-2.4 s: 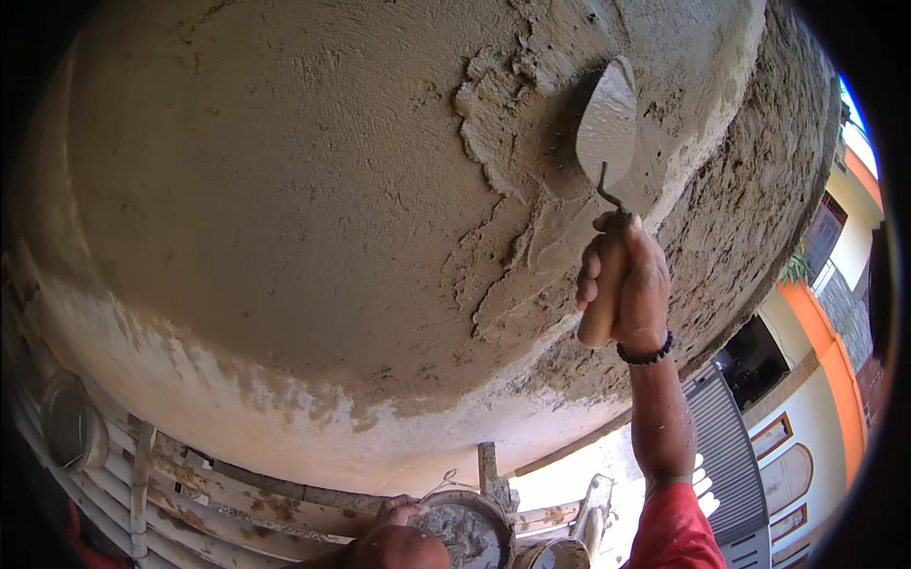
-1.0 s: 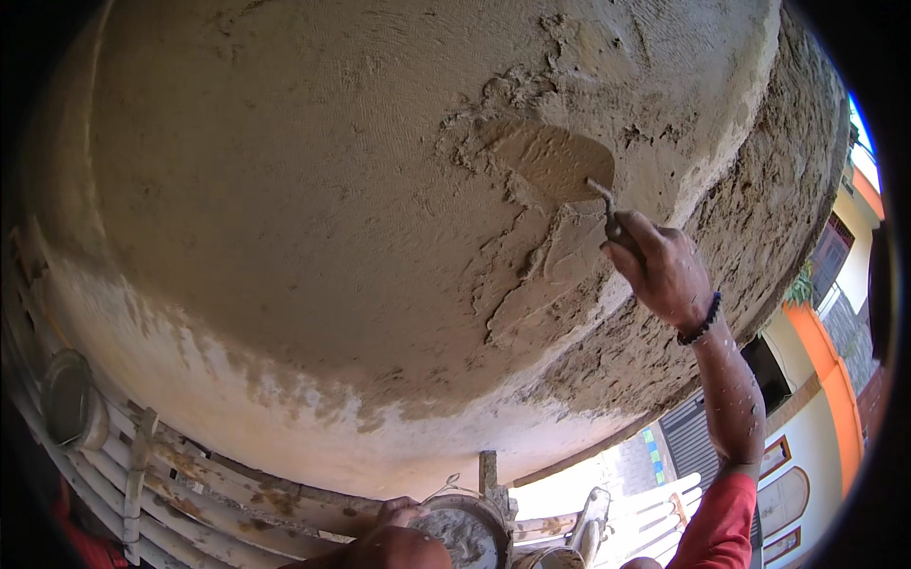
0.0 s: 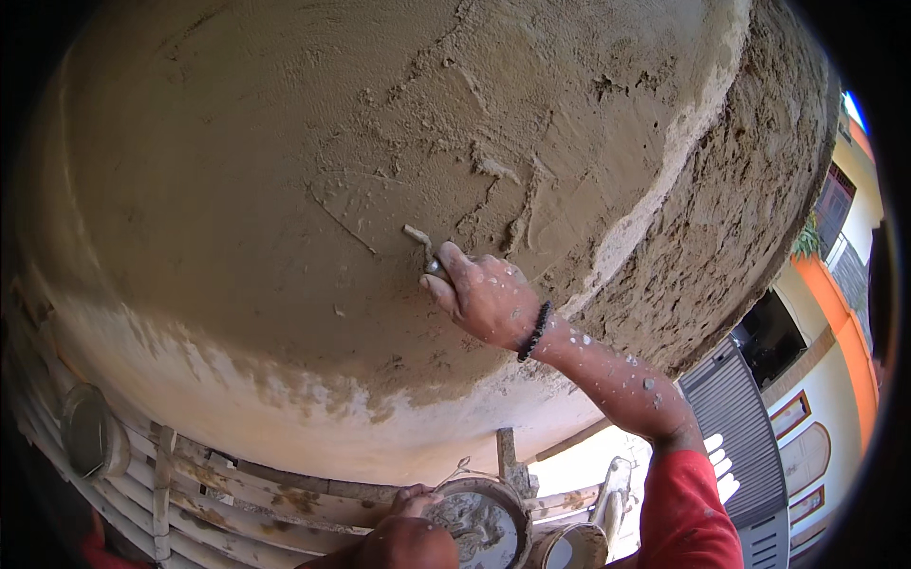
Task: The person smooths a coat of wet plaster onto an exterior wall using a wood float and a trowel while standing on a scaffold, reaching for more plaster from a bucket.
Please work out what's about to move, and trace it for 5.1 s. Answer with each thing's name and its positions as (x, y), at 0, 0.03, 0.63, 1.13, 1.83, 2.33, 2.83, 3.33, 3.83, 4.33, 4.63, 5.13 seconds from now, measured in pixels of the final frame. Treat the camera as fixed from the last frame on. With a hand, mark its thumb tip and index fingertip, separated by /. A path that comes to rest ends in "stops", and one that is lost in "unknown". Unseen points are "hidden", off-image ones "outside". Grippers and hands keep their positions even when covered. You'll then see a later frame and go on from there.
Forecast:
pointed metal trowel with wooden handle: (407, 230) (431, 221) (703, 158) (683, 119) (589, 249) (597, 317) (543, 245) (685, 236) (496, 514) (519, 512) stops
long wooden float: (611, 505) (611, 505) (611, 505) (611, 505) (611, 505) (611, 505) (611, 505) (611, 505) (611, 505) (606, 518) (622, 515) (715, 252)
left hand: (437, 497)/(437, 495) (437, 497)/(437, 496) (433, 499)/(432, 493) (434, 500)/(433, 498) (431, 496)/(431, 494) (437, 497)/(432, 493) (433, 496)/(435, 494) (432, 496)/(428, 494) (424, 499)/(422, 498) (418, 494)/(416, 493) (418, 504)/(413, 500) (429, 486)/(424, 482)
right hand: (434, 279)/(454, 268) (462, 264)/(483, 255) (705, 215)/(706, 225) (701, 161)/(708, 170) (603, 289)/(610, 300) (615, 342)/(625, 338) (563, 289)/(574, 296) (676, 280)/(677, 291) (524, 512)/(516, 496) (608, 533)/(619, 536) (607, 550)/(609, 549) (707, 335)/(693, 322)

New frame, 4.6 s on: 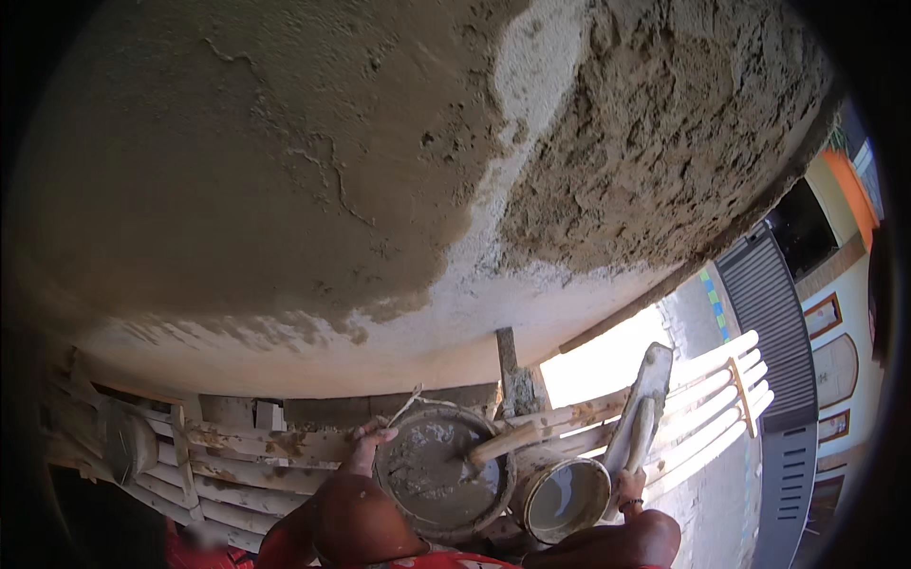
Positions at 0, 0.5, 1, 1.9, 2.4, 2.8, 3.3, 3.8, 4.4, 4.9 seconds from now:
long wooden float: (639, 427) (725, 65) outside (533, 93) (514, 26) (547, 14) (432, 109) hidden (420, 199) (375, 228)
left hand: (391, 432)/(387, 427) (403, 409)/(399, 404) (407, 423)/(403, 419) (403, 429)/(400, 425) (400, 443)/(397, 438) (403, 428)/(401, 423) stops
right hand: (622, 467)/(624, 465) (728, 217)/(704, 193) (634, 38)/(638, 45) (527, 204)/(547, 188) (523, 139)/(536, 148) (563, 106)/(564, 118) (437, 231)/(462, 207) outside (495, 274)/(502, 238) (436, 289)/(445, 250)

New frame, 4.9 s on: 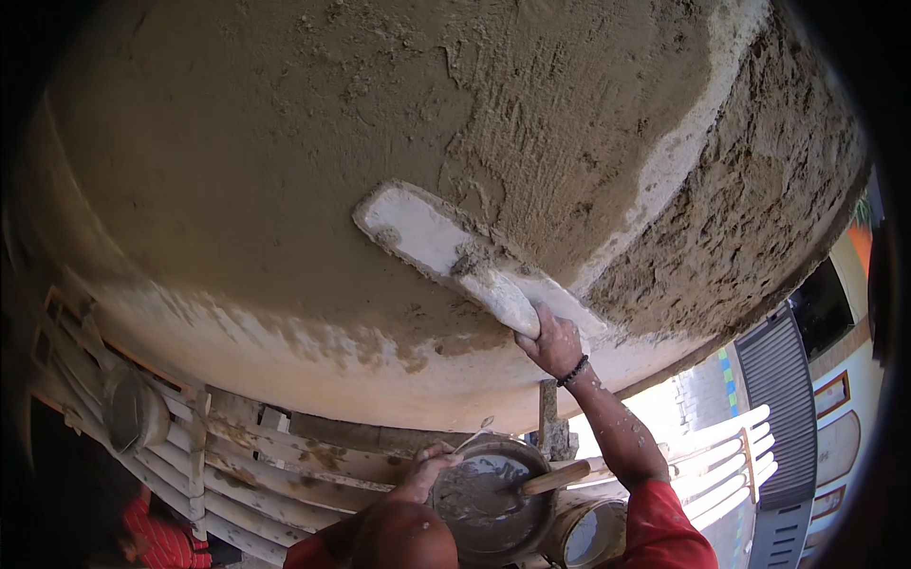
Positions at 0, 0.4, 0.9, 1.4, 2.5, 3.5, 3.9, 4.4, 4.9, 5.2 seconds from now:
long wooden float: (481, 270) (452, 195) (480, 171) (540, 247) outside outside outside (614, 199) (675, 64) (652, 117)
right hand: (518, 337)/(533, 303) (511, 296)/(528, 251) (538, 272)/(560, 220) (569, 316)/(591, 279) (553, 93)/(599, 78) outside unknown

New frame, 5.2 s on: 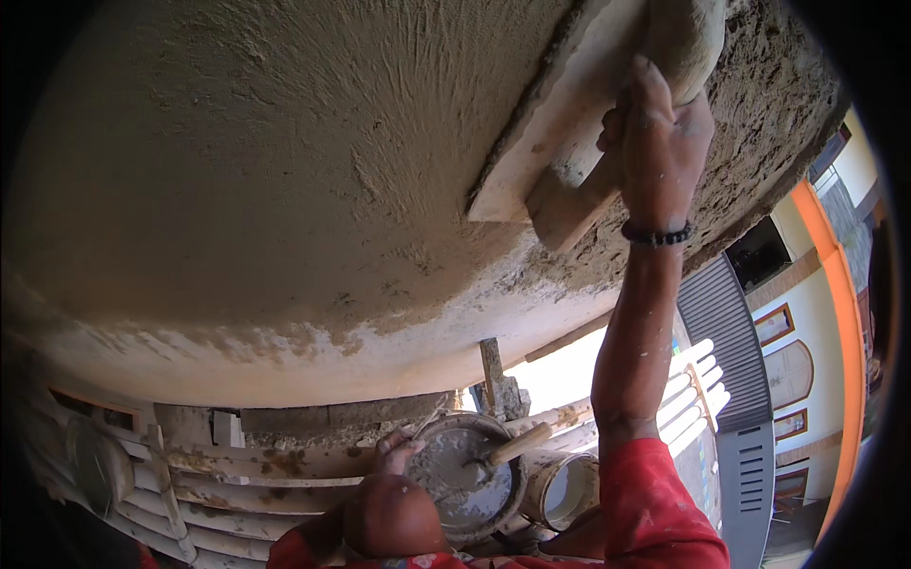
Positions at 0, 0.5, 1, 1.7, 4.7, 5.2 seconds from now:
long wooden float: (612, 78) (587, 174) (549, 165) (617, 150) (572, 13) (671, 31)
right hand: (630, 67)/(635, 77) (555, 221)/(567, 218) (529, 230)/(547, 213) (591, 212)/(602, 206) (588, 114)/(621, 84) outside/(701, 15)

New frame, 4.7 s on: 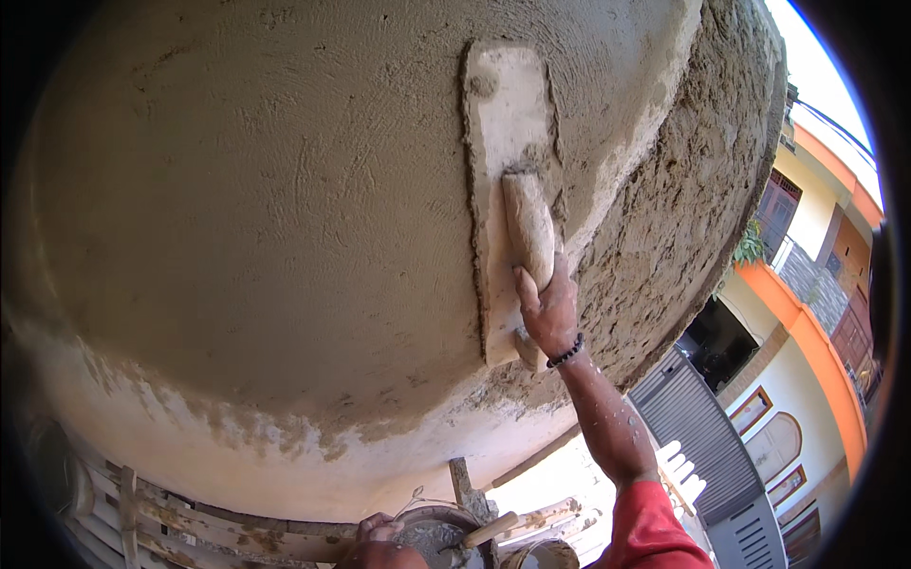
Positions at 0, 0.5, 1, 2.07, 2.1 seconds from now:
long wooden float: (518, 199) (582, 200) (487, 347) (524, 316) (529, 305)
right hand: (524, 270)/(548, 245) (612, 167)/(604, 180) (460, 395)/(474, 386) (508, 353)/(509, 355) (512, 342)/(513, 345)

